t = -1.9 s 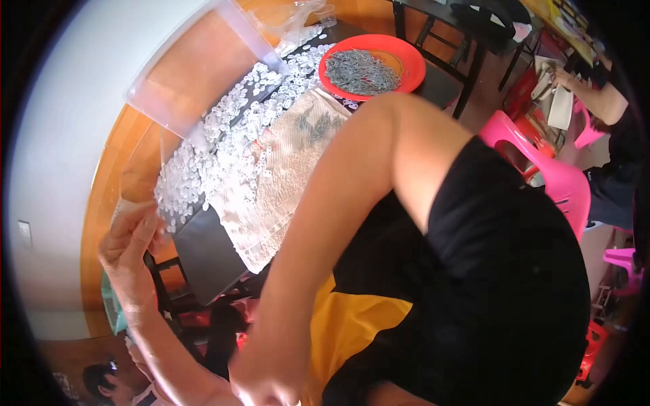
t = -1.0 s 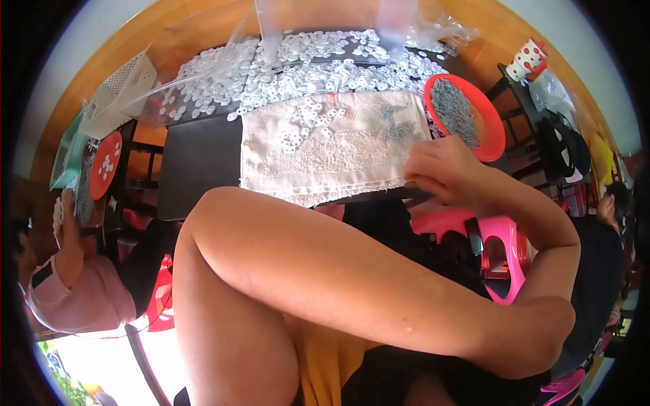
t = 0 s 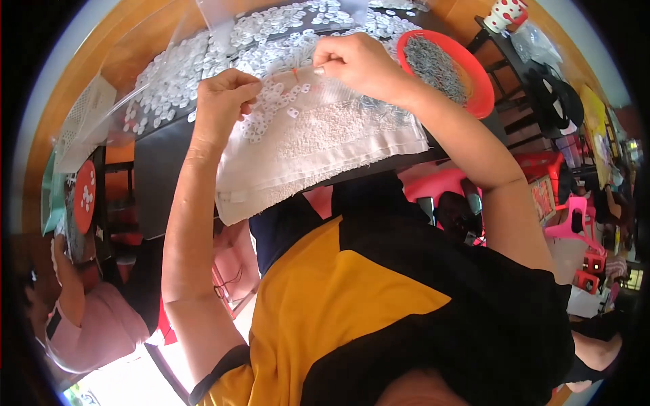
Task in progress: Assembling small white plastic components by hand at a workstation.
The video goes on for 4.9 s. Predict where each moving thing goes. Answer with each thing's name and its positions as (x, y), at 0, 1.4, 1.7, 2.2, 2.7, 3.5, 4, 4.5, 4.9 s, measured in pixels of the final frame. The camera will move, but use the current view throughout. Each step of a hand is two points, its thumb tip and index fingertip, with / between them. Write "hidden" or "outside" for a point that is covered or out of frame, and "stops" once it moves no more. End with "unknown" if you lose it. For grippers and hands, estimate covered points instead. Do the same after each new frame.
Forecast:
left hand: (262, 85)/(263, 85) (293, 73)/(297, 83) (294, 76)/(300, 85) (286, 78)/(294, 83) (290, 110)/(286, 100) (278, 75)/(281, 75) (286, 76)/(289, 75) stops
right hand: (322, 64)/(322, 61) (305, 76)/(304, 69) (308, 74)/(300, 68) (302, 81)/(302, 75) (309, 63)/(311, 59) (306, 70)/(310, 67) stops

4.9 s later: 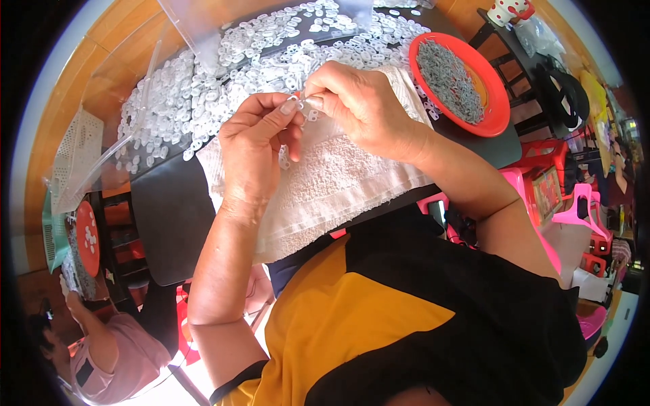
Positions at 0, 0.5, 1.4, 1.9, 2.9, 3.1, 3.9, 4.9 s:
left hand: (289, 103)/(292, 102) (288, 103)/(292, 103) (289, 110)/(291, 110) (282, 102)/(285, 104) (221, 86)/(226, 86) (219, 77)/(227, 75) (250, 81)/(254, 84) (259, 87)/(261, 87)
right hand: (318, 101)/(320, 96) (315, 98)/(317, 96) (312, 104)/(306, 103) (307, 96)/(306, 90) (312, 102)/(309, 99) (310, 100)/(305, 102) (324, 93)/(319, 88) (336, 110)/(334, 107)

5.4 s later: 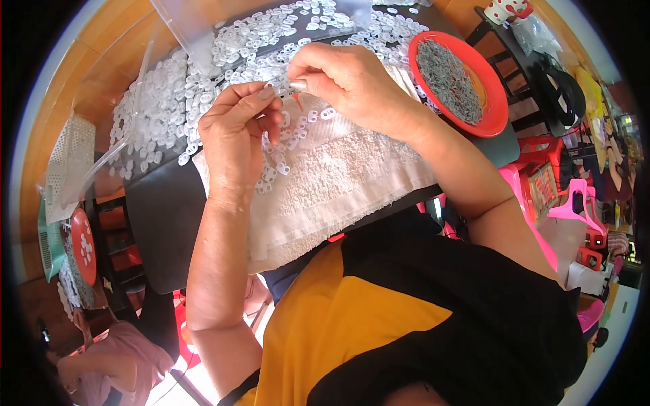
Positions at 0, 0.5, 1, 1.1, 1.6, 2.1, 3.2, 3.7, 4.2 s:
small white plastic piece: hidden hidden hidden hidden hidden hidden (287, 73) (284, 75) (280, 84)
left hand: (264, 88)/(268, 88) (272, 92)/(275, 91) (280, 93)/(282, 97) (279, 95)/(280, 99) (272, 88)/(276, 93) (266, 85)/(272, 90) (270, 90)/(274, 94) stops
right hand: (302, 79)/(302, 80) (297, 86)/(298, 84) (296, 88)/(292, 84) (296, 86)/(291, 83) (333, 108)/(333, 107) (328, 93)/(328, 88) (292, 77)/(288, 70) (293, 80)/(288, 72) (291, 82)/(285, 78)

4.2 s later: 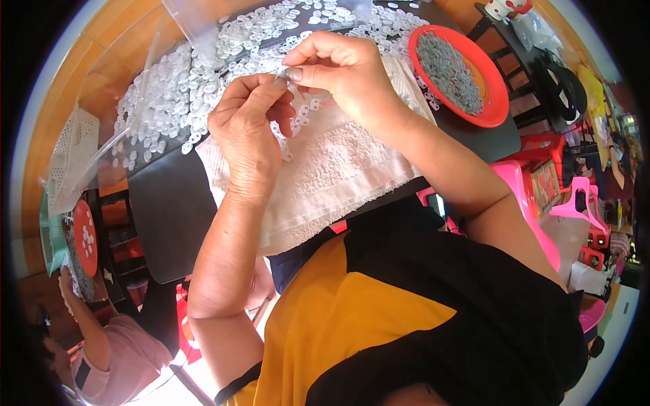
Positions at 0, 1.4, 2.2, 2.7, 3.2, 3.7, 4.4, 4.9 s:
small white plastic piece: (280, 78) (292, 83) (291, 78) (297, 81) hidden hidden hidden hidden
small white plastic piece: (282, 72) (290, 73) (293, 65) (297, 60) (312, 62) (296, 72) hidden hidden
left hand: (275, 79)/(279, 83) (295, 82)/(283, 74) (288, 78)/(292, 84) (294, 81)/(296, 87) (300, 83)/(300, 90) (296, 84)/(298, 92) (287, 84)/(290, 92) (290, 85)/(295, 92)
right hand: (293, 69)/(287, 66) (299, 64)/(294, 80) (300, 62)/(301, 70) (302, 60)/(303, 67) (315, 56)/(316, 60) (309, 75)/(314, 76) (325, 72)/(323, 71) (343, 93)/(332, 89)

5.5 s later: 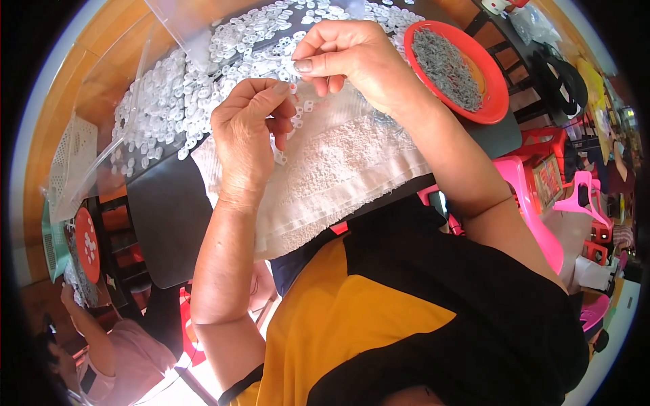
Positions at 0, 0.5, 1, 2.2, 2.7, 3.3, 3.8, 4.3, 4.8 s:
small white plastic piece: hidden hidden (291, 82) (287, 105) (274, 106) hidden hidden hidden hidden
small white plastic piece: (291, 67) (292, 70) (291, 70) (284, 99) (274, 103) hidden hidden hidden hidden
left hand: (279, 84)/(287, 92) (283, 85)/(288, 92) (291, 84)/(287, 85) (305, 107)/(286, 90) (295, 106)/(273, 93) (139, 88)/(133, 79) (287, 117)/(288, 111) (281, 84)/(285, 87) (325, 116)/(322, 114)
right hand: (302, 64)/(297, 64) (301, 67)/(297, 66) (300, 64)/(296, 72) (292, 88)/(298, 108) (283, 94)/(290, 113) (302, 38)/(309, 54) (300, 32)/(307, 54) (295, 85)/(296, 85) (217, 113)/(201, 103)

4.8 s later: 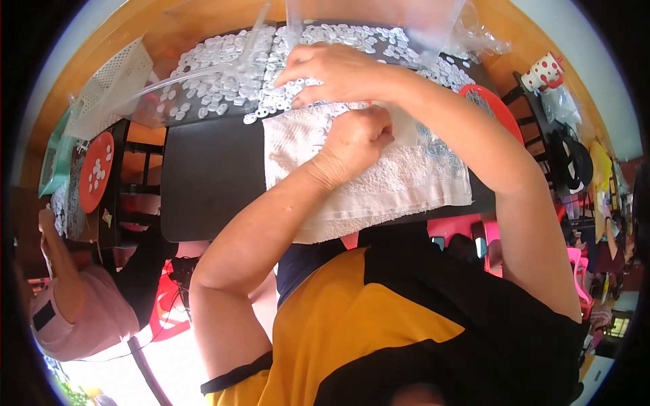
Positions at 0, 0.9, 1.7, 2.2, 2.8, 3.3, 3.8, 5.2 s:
handful of white plastic pieces: (285, 93) (283, 90) (374, 86) hidden hidden hidden hidden hidden
left hand: (389, 136)/(386, 134) (389, 142)/(393, 137) (324, 68)/(327, 72) (397, 108)/(389, 105) (398, 119)/(390, 112) (406, 128)/(393, 120) (401, 126)/(393, 119) (290, 72)/(290, 74)
right hand: (300, 97)/(286, 82) (283, 101)/(282, 86) (368, 56)/(355, 57) (308, 112)/(284, 95) (264, 126)/(266, 119) (309, 91)/(302, 87) (286, 93)/(275, 83) (304, 96)/(304, 93)

